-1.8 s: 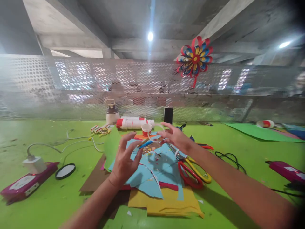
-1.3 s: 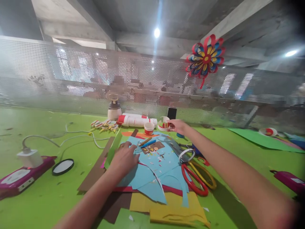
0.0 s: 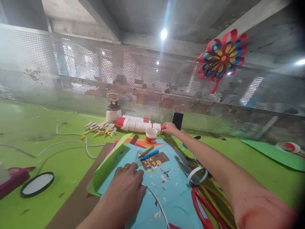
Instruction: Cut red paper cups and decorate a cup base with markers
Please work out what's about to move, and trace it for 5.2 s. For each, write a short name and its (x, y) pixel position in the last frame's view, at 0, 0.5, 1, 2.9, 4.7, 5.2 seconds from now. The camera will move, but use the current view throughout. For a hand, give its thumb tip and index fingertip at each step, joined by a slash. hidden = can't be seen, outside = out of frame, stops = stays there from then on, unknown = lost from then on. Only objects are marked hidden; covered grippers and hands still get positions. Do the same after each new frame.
right hand: (162, 126)/(162, 124) (159, 125)/(159, 124) (160, 123)/(160, 122) (196, 111)/(198, 109) (159, 126)/(160, 124) unknown

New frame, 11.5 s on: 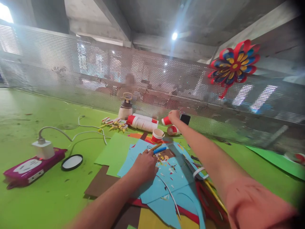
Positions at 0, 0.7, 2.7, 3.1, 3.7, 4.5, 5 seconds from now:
red paper cup: (166, 121) (154, 130) (145, 138) (147, 140) (155, 144) (171, 150) (149, 137)
red paper cup: (173, 130) hidden hidden hidden hidden (203, 147) (185, 143)
stack of nested paper cups: (142, 124) (142, 124) hidden (144, 123) (151, 126) stops
left hand: (157, 169)/(156, 164) (154, 140)/(142, 124) (149, 142)/(141, 130) (150, 145)/(144, 132) (157, 153)/(154, 137) (178, 159)/(171, 145) (150, 135)/(149, 135)
right hand: (167, 114)/(169, 113) (153, 121)/(153, 118) unknown

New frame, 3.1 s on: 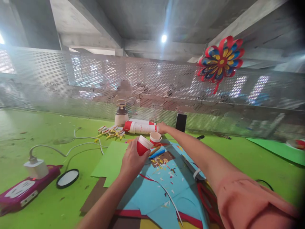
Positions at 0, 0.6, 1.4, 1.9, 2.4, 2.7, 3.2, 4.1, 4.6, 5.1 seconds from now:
red and yellow scissors: (201, 190) (201, 190) (201, 190) (201, 190) (201, 190) (201, 190) (206, 188) (219, 182) (219, 157) (218, 172)
red paper cup: (143, 146) (152, 149) (165, 154) (143, 143) (146, 142) (146, 144) (145, 144) (137, 143) (138, 145) (140, 146)
red paper cup: hidden hidden (197, 147) (182, 144) (177, 145) stops
left hand: (147, 151)/(139, 138) (155, 158)/(150, 142) (173, 164)/(165, 150) (143, 142)/(143, 141) (144, 140)/(146, 143) (147, 143)/(147, 143) (146, 148)/(146, 143) (137, 138)/(142, 141) (138, 140)/(142, 142) (142, 142)/(144, 144)
right hand: (155, 130)/(155, 127) (169, 136)/(168, 133) (216, 151)/(211, 160) (191, 147)/(191, 149) (184, 137)/(184, 135) (213, 153)/(205, 151) (226, 211)/(209, 190) (232, 206)/(212, 184) (226, 170)/(220, 164) (237, 191)/(216, 174)

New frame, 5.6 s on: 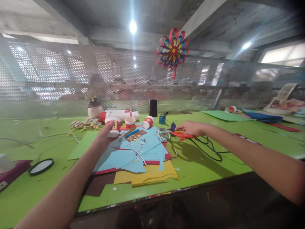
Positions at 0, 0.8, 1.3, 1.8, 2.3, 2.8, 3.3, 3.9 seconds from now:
red and yellow scissors: (179, 134) (182, 127) (177, 130) (175, 130) (167, 120) (160, 137) (159, 137) (159, 142)
red paper cup: (113, 126) (115, 128) (115, 128) (117, 128) (120, 124) (128, 126) (125, 124) (124, 125)
left hand: (114, 122)/(118, 125) (119, 124)/(118, 127) (121, 124)/(120, 128) (121, 124)/(121, 128) (120, 123)/(125, 120) (132, 127)/(128, 123) (127, 130)/(125, 117) (127, 126)/(122, 116)
right hand: (180, 138)/(175, 133) (180, 128)/(180, 129) (176, 132)/(177, 134) (171, 130)/(173, 133) (164, 133)/(160, 119) (153, 139)/(153, 134) (153, 137)/(152, 137) (150, 145)/(149, 143)

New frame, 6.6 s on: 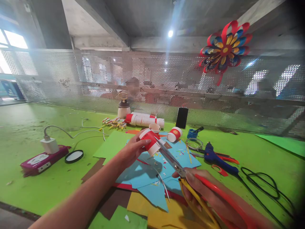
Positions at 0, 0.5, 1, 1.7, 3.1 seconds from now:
red and yellow scissors: (188, 179) (186, 180) (188, 180) (195, 166) (206, 165)
red paper cup: (150, 141) (149, 144) (148, 143) (163, 153) (179, 163)
left hand: (152, 140)/(153, 129) (154, 139)/(153, 133) (150, 139)/(151, 131) (160, 142)/(165, 141) (173, 155)/(179, 148)
right hand: (186, 170)/(189, 201) (187, 181)/(178, 172) (185, 178)/(177, 170) (178, 168)/(182, 158) (190, 159)/(192, 156)

